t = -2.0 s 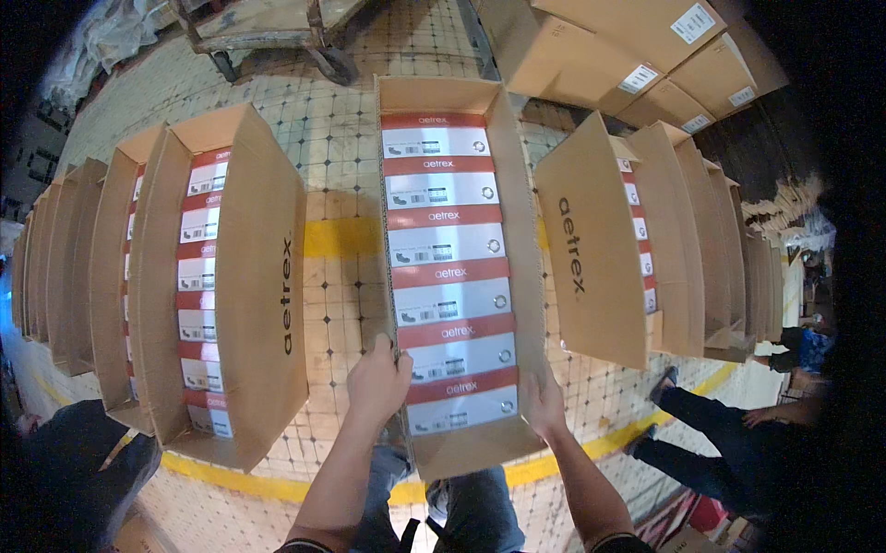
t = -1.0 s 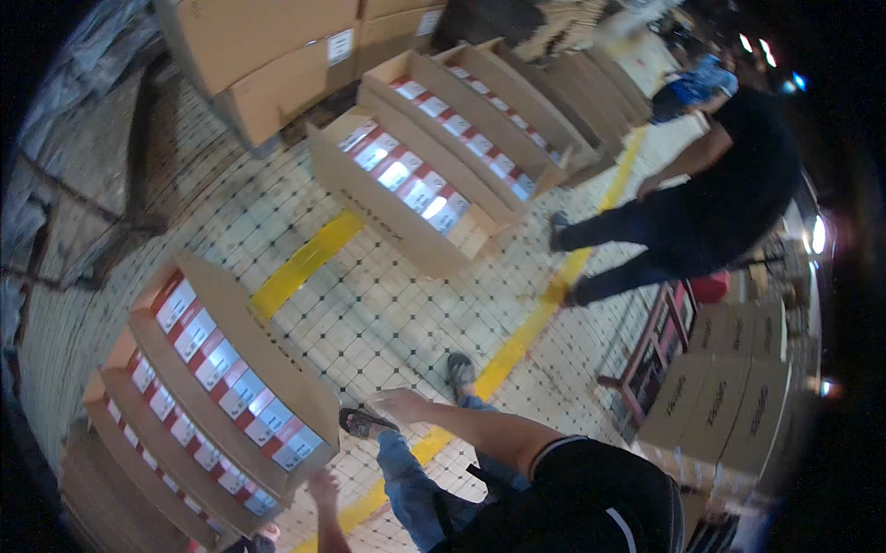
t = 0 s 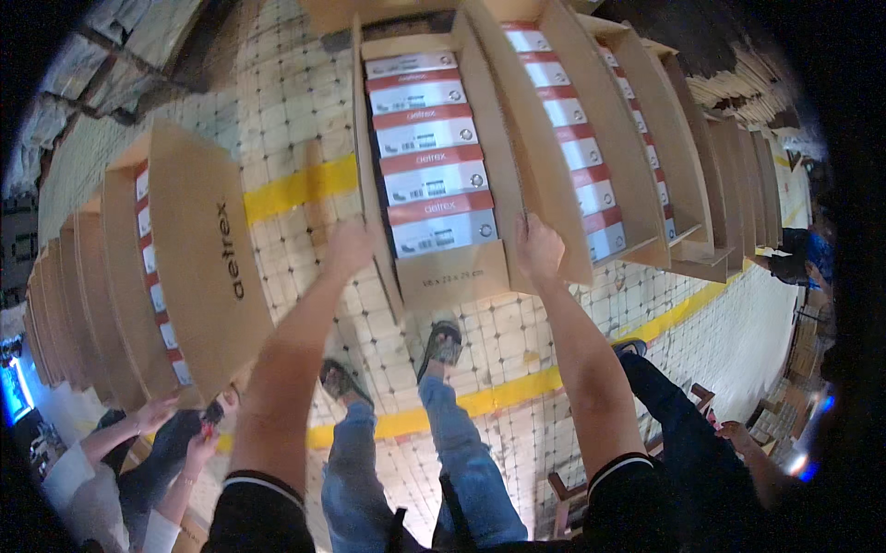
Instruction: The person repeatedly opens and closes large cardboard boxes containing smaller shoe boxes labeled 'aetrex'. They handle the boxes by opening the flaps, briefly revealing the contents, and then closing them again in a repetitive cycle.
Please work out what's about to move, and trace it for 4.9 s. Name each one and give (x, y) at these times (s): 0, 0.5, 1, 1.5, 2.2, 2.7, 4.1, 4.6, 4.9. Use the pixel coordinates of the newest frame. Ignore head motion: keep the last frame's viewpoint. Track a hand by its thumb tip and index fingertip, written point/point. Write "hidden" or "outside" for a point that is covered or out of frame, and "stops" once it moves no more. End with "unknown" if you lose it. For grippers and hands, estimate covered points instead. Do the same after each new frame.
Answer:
open aetrex carton of shoe boxes: (429, 166) (331, 238) (336, 235) (345, 238) (352, 247) (318, 200) (324, 242) (328, 269) (343, 296)
left hand: (374, 218)/(367, 229) (298, 332)/(294, 326) (290, 319)/(274, 290) (300, 315)/(283, 287) (355, 381)/(339, 366) (206, 266)/(183, 250) (256, 333)/(240, 312) (282, 342)/(264, 324) (279, 328)/(264, 309)
right hand: (520, 215)/(528, 227) (397, 315)/(409, 300) (302, 60)/(284, 57) (362, 353)/(370, 334) (412, 359)/(422, 337) (325, 195)/(363, 150) (369, 294)/(385, 261) (366, 392)/(363, 377) (388, 418)/(382, 412)

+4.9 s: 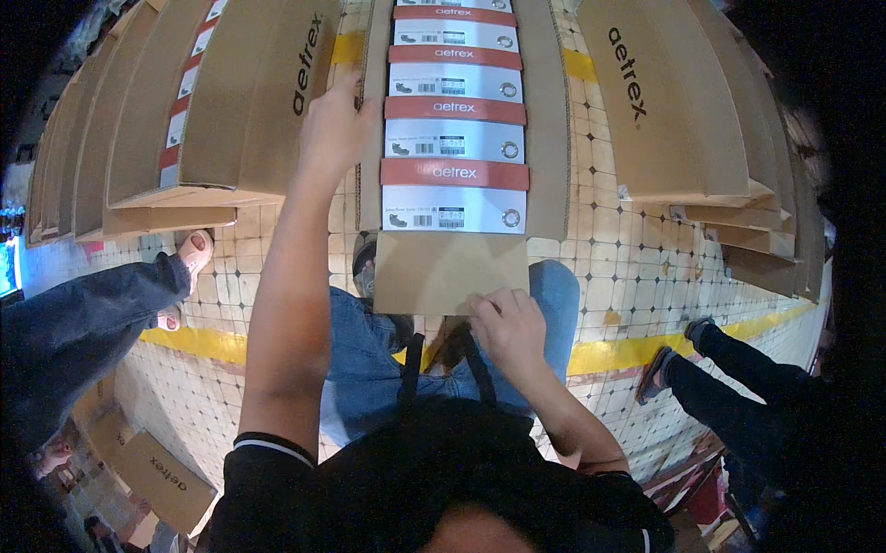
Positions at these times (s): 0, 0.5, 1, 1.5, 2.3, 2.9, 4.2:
open aetrex carton of shoe boxes: (454, 131) (452, 137) (452, 130) (453, 105) (446, 92) (451, 76) (450, 60)
left hand: (372, 102)/(356, 76) (371, 105)/(355, 79) (372, 107)/(356, 84) (366, 111)/(353, 84) (368, 112)/(355, 90) (373, 115)/(360, 93) (383, 61)/(376, 45)
right hand: (478, 317)/(476, 302) (476, 320)/(474, 304) (477, 320)/(477, 307) (477, 323)/(475, 307) (508, 268)/(524, 236) (560, 154)/(580, 116) (559, 155)/(583, 125)

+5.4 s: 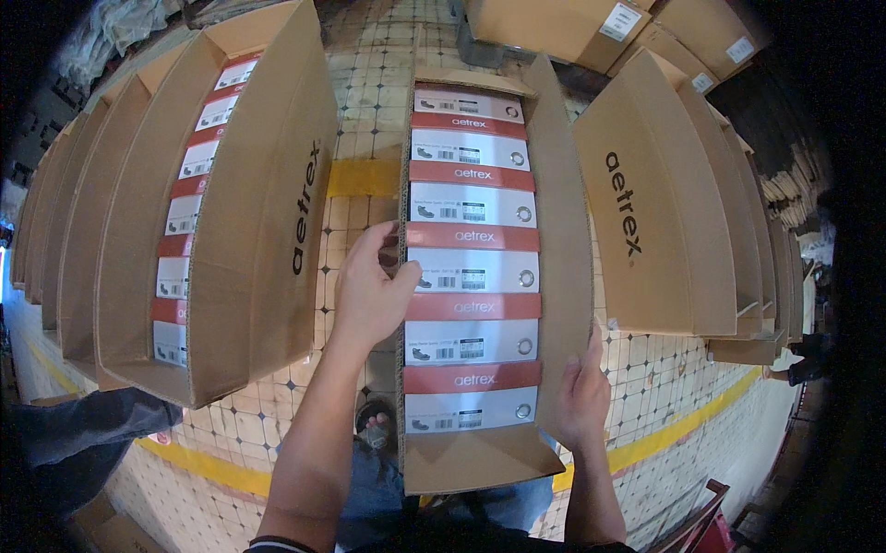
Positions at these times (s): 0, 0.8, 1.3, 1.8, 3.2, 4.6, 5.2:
open aetrex carton of shoe boxes: (475, 263) (472, 252) (459, 233) (397, 179) stops
open aetrex carton of shoe boxes: (658, 207) (658, 207) (658, 207) (658, 207) (619, 220) (606, 135) (593, 118)
left hand: (408, 264)/(392, 229) (412, 263)/(399, 225) (358, 212)/(345, 227) (327, 395)/(330, 379) (651, 270)/(628, 277) (722, 14)/outside outside
right hand: (572, 361)/(598, 320) (568, 367)/(594, 328) (557, 293)/(553, 301) (353, 500)/(361, 493) (711, 343)/(703, 355) (772, 97)/(759, 99) (773, 86)/(759, 91)

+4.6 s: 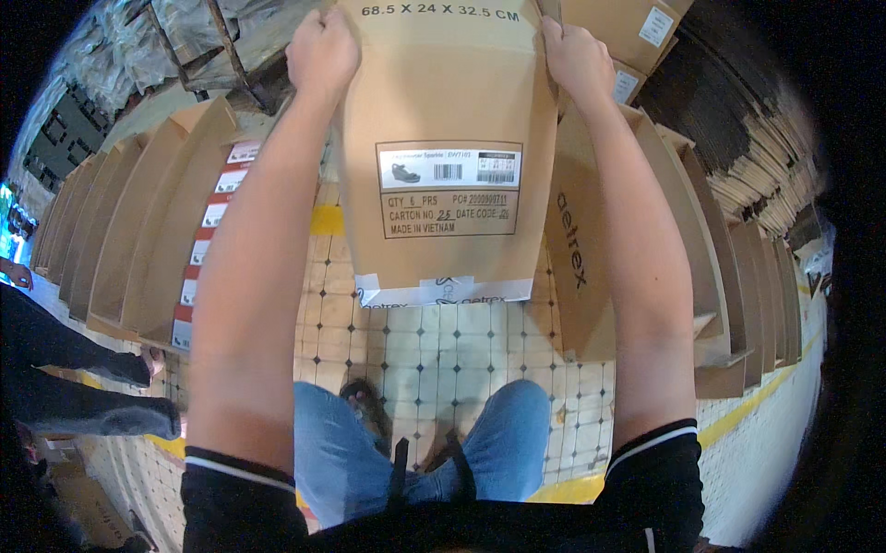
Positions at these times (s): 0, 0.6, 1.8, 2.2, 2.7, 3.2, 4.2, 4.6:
open aetrex carton of shoe boxes: (446, 159) (430, 146) (423, 255) (422, 253) (445, 256) (448, 310) (447, 301) (448, 299)
left hand: (339, 5)/(329, 13) outside (307, 226)/(319, 220) (313, 276)/(322, 262) (381, 263)/(368, 234) (373, 269)/(372, 231) (378, 244)/(373, 213) (376, 246)/(372, 216)
right hand: (546, 20)/(560, 39) (544, 6)/(553, 29) (540, 247)/(554, 265) (535, 291)/(550, 308) (470, 364)/(484, 340) (466, 462)/(485, 455) (498, 418)/(506, 401) (498, 416)/(506, 399)

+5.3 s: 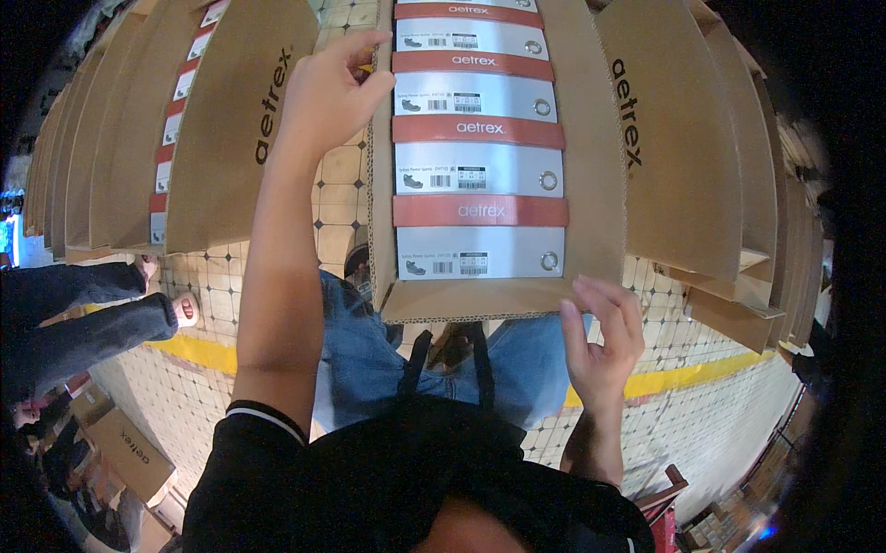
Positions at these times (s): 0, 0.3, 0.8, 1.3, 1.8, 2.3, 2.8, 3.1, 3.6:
open aetrex carton of shoe boxes: (482, 155) (482, 146) (479, 121) (479, 113) (481, 110) (479, 101) stops
left hand: (386, 73)/(381, 38) (385, 78)/(380, 42) (380, 80)/(386, 42) (379, 84)/(388, 44) (381, 86)/(387, 47) (382, 87)/(385, 49) (382, 89)/(387, 47) (380, 90)/(385, 51) (388, 89)/(387, 52)
right hand: (564, 305)/(578, 290) (583, 284)/(598, 267) (591, 218)/(630, 175) stops

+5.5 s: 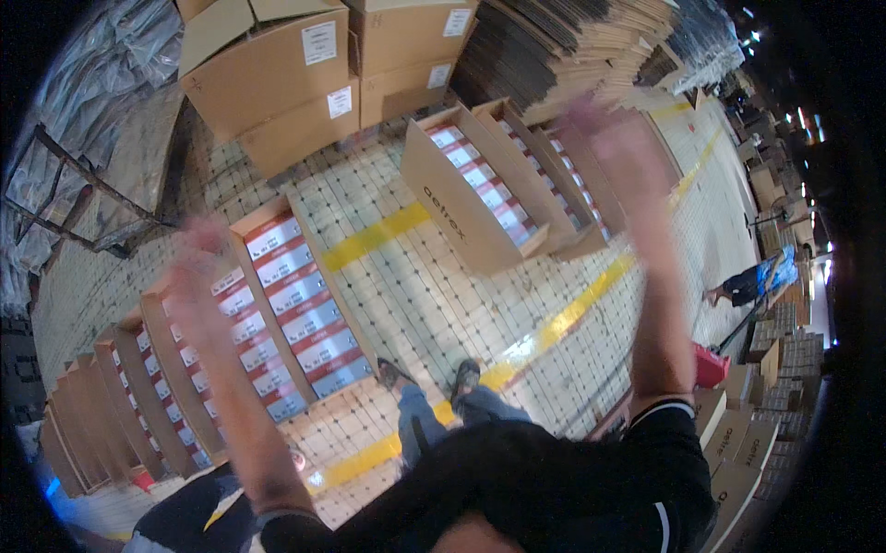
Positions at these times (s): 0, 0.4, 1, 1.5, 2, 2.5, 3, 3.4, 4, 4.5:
open aetrex carton of shoe boxes: (471, 191) (471, 191) (471, 191) (471, 191) (471, 191) (471, 191) (471, 191) (470, 194) (450, 170) (452, 169)
left hand: (213, 276)/(223, 254) (670, 472)/(665, 433) (541, 411)/(528, 406) (578, 364)/(563, 358) (552, 458)/(540, 453) (562, 412)/(547, 407) (539, 273)/(536, 278) (507, 269)/(501, 283) (448, 113)/(436, 121) (442, 116)/(430, 124)

